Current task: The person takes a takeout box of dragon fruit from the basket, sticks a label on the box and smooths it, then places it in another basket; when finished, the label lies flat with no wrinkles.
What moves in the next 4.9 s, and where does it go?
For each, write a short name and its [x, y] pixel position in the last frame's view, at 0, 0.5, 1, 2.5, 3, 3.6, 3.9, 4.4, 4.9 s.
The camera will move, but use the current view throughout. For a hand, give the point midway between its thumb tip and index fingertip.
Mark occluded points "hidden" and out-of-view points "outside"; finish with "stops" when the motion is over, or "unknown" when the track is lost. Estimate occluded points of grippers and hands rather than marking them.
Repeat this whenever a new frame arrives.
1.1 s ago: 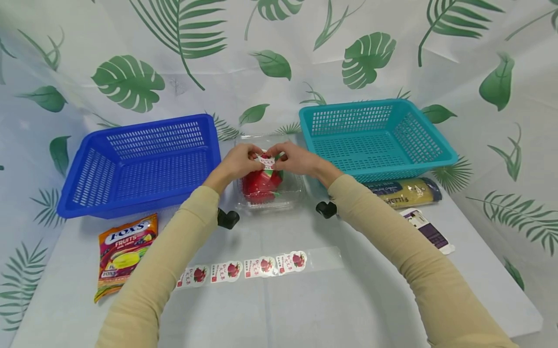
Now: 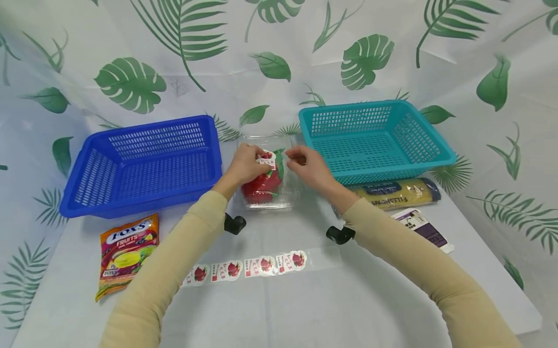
clear plastic takeout box of dragon fruit: [268, 176] [268, 176] [265, 176] [265, 176] [264, 171] [262, 161] [263, 151] [303, 102] [297, 96]
white dragon fruit label sticker: [267, 159] [268, 159] [266, 162] [266, 162] [266, 157] [267, 146] [269, 137] [314, 87] [306, 82]
left hand: [277, 162] [263, 169] [256, 192] [259, 180] [259, 175] [255, 166] [258, 160] [282, 175] [323, 157]
right hand: [296, 159] [299, 171] [302, 174] [297, 166] [298, 163] [298, 152] [302, 143] [344, 100] [340, 94]

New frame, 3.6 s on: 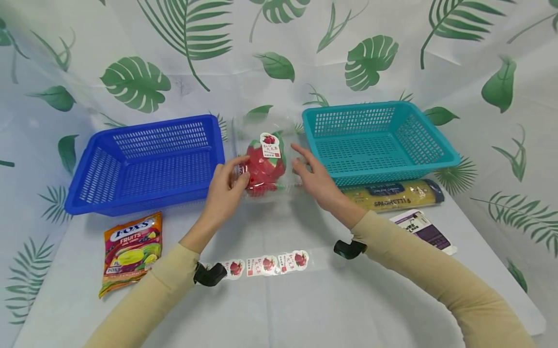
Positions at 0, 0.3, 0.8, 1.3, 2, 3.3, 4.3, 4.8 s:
clear plastic takeout box of dragon fruit: [266, 160] [267, 151] [307, 102] [301, 96] [319, 105] [367, 133] [366, 142] [365, 142]
white dragon fruit label sticker: [270, 146] [272, 137] [318, 87] [311, 82] [327, 91] [370, 119] [366, 131] [367, 133]
left hand: [258, 165] [261, 159] [285, 175] [326, 157] [336, 157] stops
right hand: [302, 152] [305, 143] [348, 100] [344, 94] [361, 102] [406, 115] [398, 134] [400, 139]

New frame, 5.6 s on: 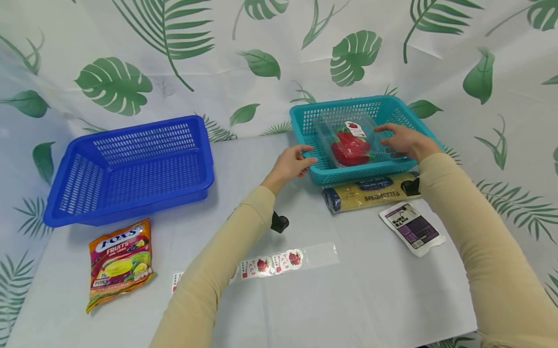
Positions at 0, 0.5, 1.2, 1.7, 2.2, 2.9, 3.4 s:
left hand: [324, 154] [324, 154] [324, 154] [325, 154] [316, 151] [297, 149] [282, 147]

